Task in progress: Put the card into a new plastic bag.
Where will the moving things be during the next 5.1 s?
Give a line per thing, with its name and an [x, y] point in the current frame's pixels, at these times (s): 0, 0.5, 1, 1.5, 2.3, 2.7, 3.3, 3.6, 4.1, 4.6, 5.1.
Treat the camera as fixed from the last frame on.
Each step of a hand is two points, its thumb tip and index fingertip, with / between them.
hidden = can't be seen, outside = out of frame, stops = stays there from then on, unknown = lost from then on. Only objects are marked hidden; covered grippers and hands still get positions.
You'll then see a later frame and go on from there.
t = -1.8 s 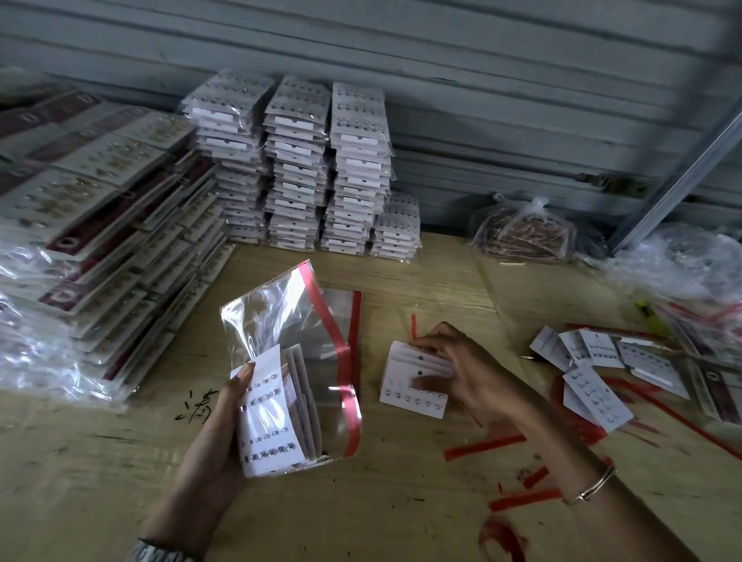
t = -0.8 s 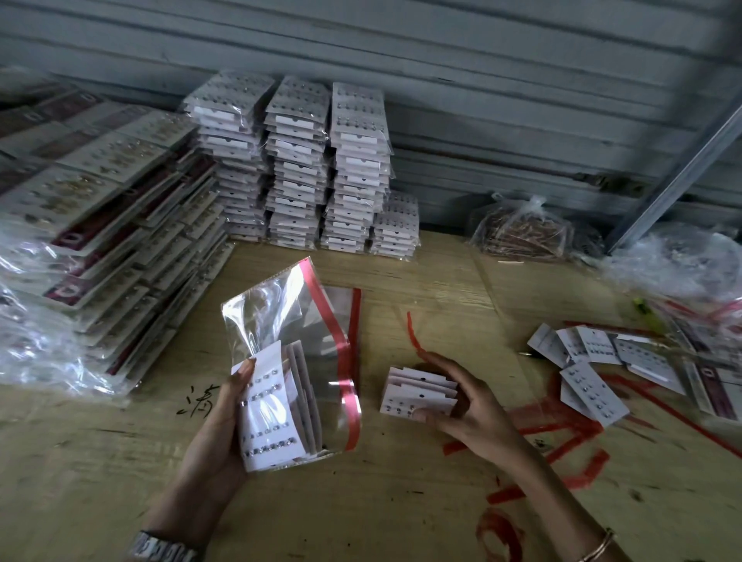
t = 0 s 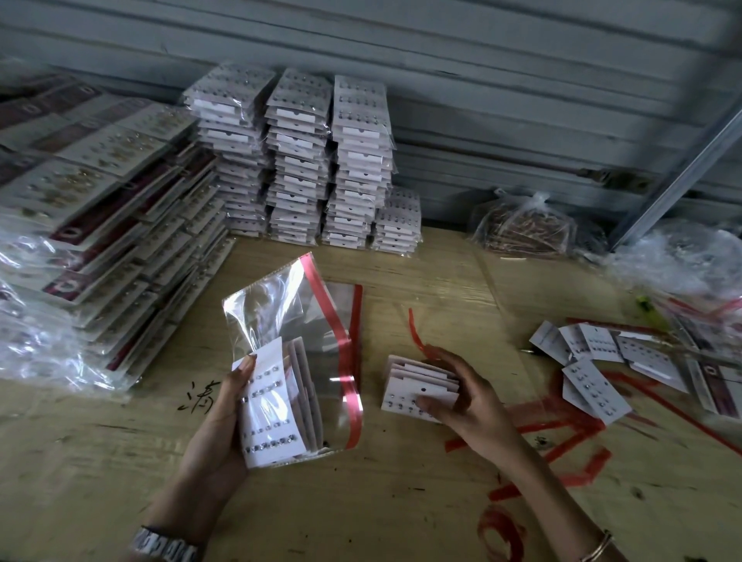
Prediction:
clear plastic bag holding earring cards: [290, 365] [290, 364] [290, 366] [290, 365] [297, 364] [314, 370] [334, 385] [337, 386] [337, 389] [342, 397] [327, 413]
small stack of white earring cards: [420, 388] [418, 396] [442, 396] [431, 397] [429, 374] [412, 376] [438, 343] [436, 348] [429, 361] [419, 364] [388, 375]
red adhesive backing strip: [344, 344] [344, 344] [345, 346] [345, 347] [352, 346] [394, 362] [415, 395] [420, 399] [411, 414] [410, 425] [403, 445]
left hand: [248, 362]/[286, 370] [247, 364]/[286, 370] [255, 364]/[289, 367] [256, 370]/[292, 372] [261, 358]/[290, 355] [290, 367]/[316, 369] [319, 385]/[327, 378] [331, 384]/[331, 377] [325, 395]/[327, 383] [329, 403]/[331, 390] [314, 399]/[320, 404]
right hand: [418, 398]/[423, 350] [419, 405]/[418, 372] [437, 406]/[440, 379] [420, 412]/[415, 370] [412, 377]/[423, 355] [400, 357]/[405, 336] [439, 316]/[425, 320] [438, 323]/[424, 327] [435, 343]/[421, 372] [449, 347]/[441, 415] [409, 395]/[398, 351]

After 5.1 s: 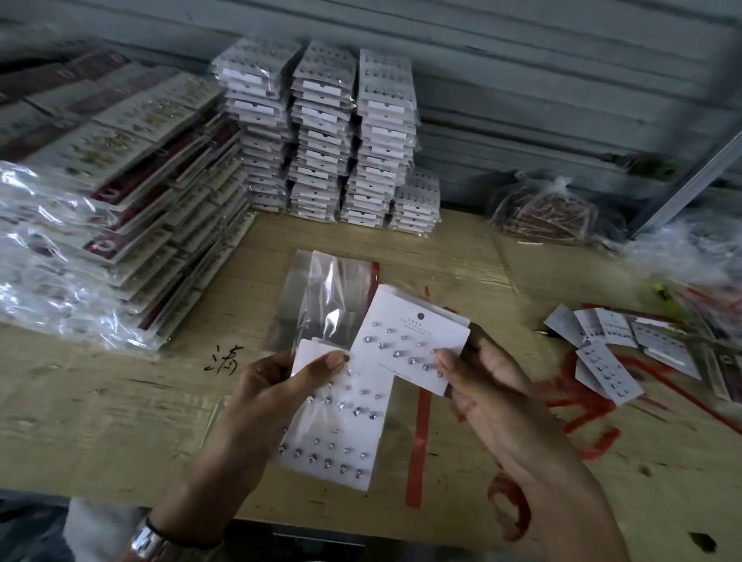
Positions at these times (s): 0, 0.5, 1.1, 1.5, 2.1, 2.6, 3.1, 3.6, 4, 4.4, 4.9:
clear plastic bag holding earring cards: [351, 373] [356, 371] [356, 382] [361, 392] [327, 435] [321, 443] [321, 442] [320, 445] [323, 442] [326, 435] [323, 444]
small stack of white earring cards: [412, 338] [412, 338] [391, 337] [385, 329] [376, 391] [368, 397] [368, 398] [367, 400] [373, 397] [382, 392] [381, 406]
red adhesive backing strip: [423, 406] [428, 405] [426, 420] [438, 429] [392, 482] [375, 472] [381, 502] [384, 514] [390, 508] [386, 508] [374, 513]
left hand: [340, 359]/[343, 366] [351, 362]/[349, 363] [348, 368]/[351, 372] [358, 370]/[367, 374] [337, 408]/[355, 425] [332, 418]/[342, 435] [338, 422]/[355, 428] [338, 413]/[356, 419] [340, 417]/[356, 431] [337, 406]/[351, 422] [332, 418]/[349, 436]
right hand: [433, 356]/[421, 318] [438, 362]/[432, 330] [426, 369]/[422, 331] [426, 369]/[428, 355] [399, 391]/[394, 376] [387, 366]/[412, 373] [379, 383]/[394, 382] [385, 367]/[391, 383] [390, 359]/[396, 373] [397, 393]/[399, 381] [406, 385]/[427, 390]

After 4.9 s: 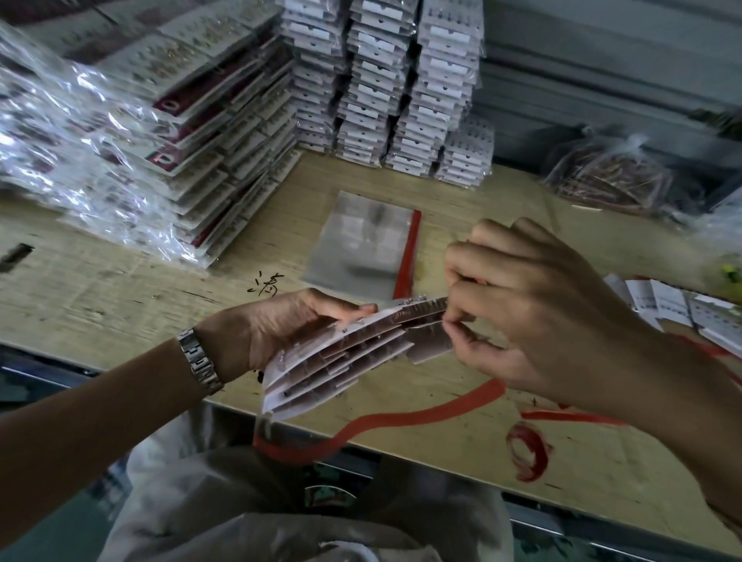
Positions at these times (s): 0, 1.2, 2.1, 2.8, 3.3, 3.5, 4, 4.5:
clear plastic bag holding earring cards: [357, 353] [349, 350] [349, 351] [351, 356] [352, 343] [359, 352] [384, 326] [383, 354]
small stack of white earring cards: [417, 324] [405, 321] [397, 322] [395, 327] [409, 310] [418, 327] [441, 321] [431, 357]
red adhesive backing strip: [400, 419] [396, 416] [392, 417] [397, 430] [393, 417] [391, 421] [414, 323] [332, 357]
left hand: [369, 331]/[380, 358] [364, 328]/[389, 358] [364, 332]/[385, 359] [368, 333]/[383, 362] [361, 326]/[379, 351] [365, 333]/[379, 356] [348, 269]/[370, 311] [351, 376]/[353, 328]
right hand: [445, 307]/[465, 315] [421, 354]/[438, 346] [420, 320]/[431, 332] [424, 317]/[425, 334] [480, 364]/[441, 308] [457, 357]/[450, 338] [472, 319]/[477, 304] [455, 375]/[475, 329]

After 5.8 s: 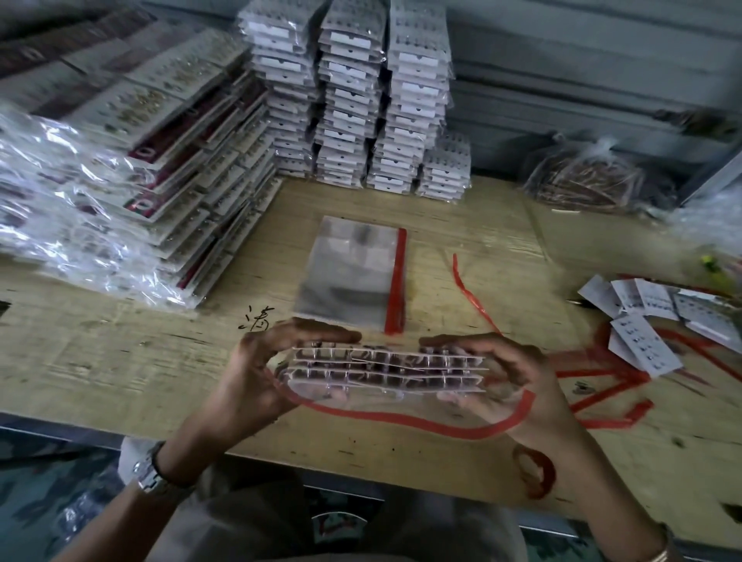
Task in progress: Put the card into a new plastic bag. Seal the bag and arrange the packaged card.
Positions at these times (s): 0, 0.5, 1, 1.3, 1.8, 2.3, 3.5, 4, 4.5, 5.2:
clear plastic bag holding earring cards: hidden hidden [393, 326] [390, 304] [381, 317] stops
small stack of white earring cards: hidden hidden [443, 324] [430, 308] [418, 320] stops
red adhesive backing strip: hidden hidden [399, 392] [393, 363] [385, 376] [369, 376] [409, 378] [409, 379] [407, 378] [413, 378]

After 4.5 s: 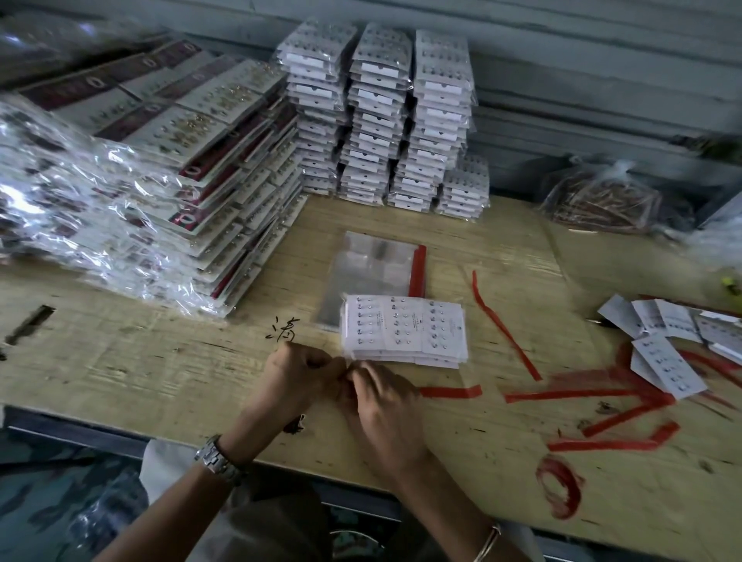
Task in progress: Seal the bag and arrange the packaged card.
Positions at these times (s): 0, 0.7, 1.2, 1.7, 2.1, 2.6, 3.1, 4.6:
red adhesive backing strip: [429, 392] [434, 392] [425, 391] [433, 394] [431, 392] [411, 393] [408, 396] [563, 383]
left hand: [345, 360]/[326, 381] [341, 357]/[335, 378] [344, 360]/[328, 386] [341, 360]/[337, 384] [349, 361]/[338, 382] [339, 364]/[329, 394] [340, 361]/[327, 388] [339, 359]/[344, 375]
right hand: [353, 386]/[354, 382] [344, 392]/[344, 377] [353, 386]/[349, 379] [350, 381]/[349, 367] [367, 388]/[347, 376] [364, 402]/[346, 382] [355, 406]/[347, 390] [607, 380]/[607, 377]

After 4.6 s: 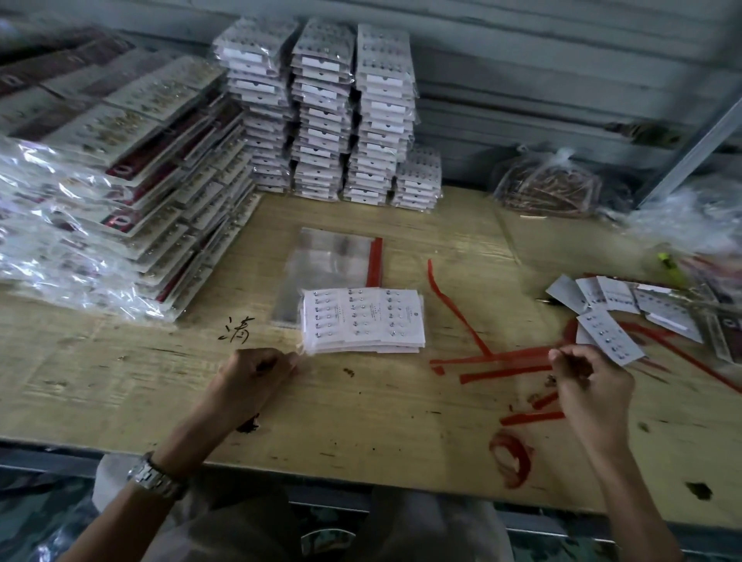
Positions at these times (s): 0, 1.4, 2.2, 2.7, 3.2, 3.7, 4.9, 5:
clear plastic bag holding earring cards: [362, 323] [362, 322] [357, 312] [386, 348] [360, 368] stops
small stack of white earring cards: [400, 320] [401, 318] [391, 306] [438, 344] [407, 363] stops
red adhesive backing strip: [499, 357] [488, 337] [488, 337] [488, 337] hidden hidden hidden hidden
left hand: [295, 355]/[300, 370] [293, 353]/[319, 278] [309, 323]/[332, 289] [338, 357]/[337, 303] [314, 391]/[321, 348] [311, 376]/[320, 330] stops
right hand: [553, 354]/[553, 351] [426, 345]/[433, 288] [383, 347]/[375, 257] [407, 334]/[376, 314] [447, 359]/[402, 322] [423, 375]/[395, 327] [411, 386]/[380, 351] [411, 389]/[379, 350]

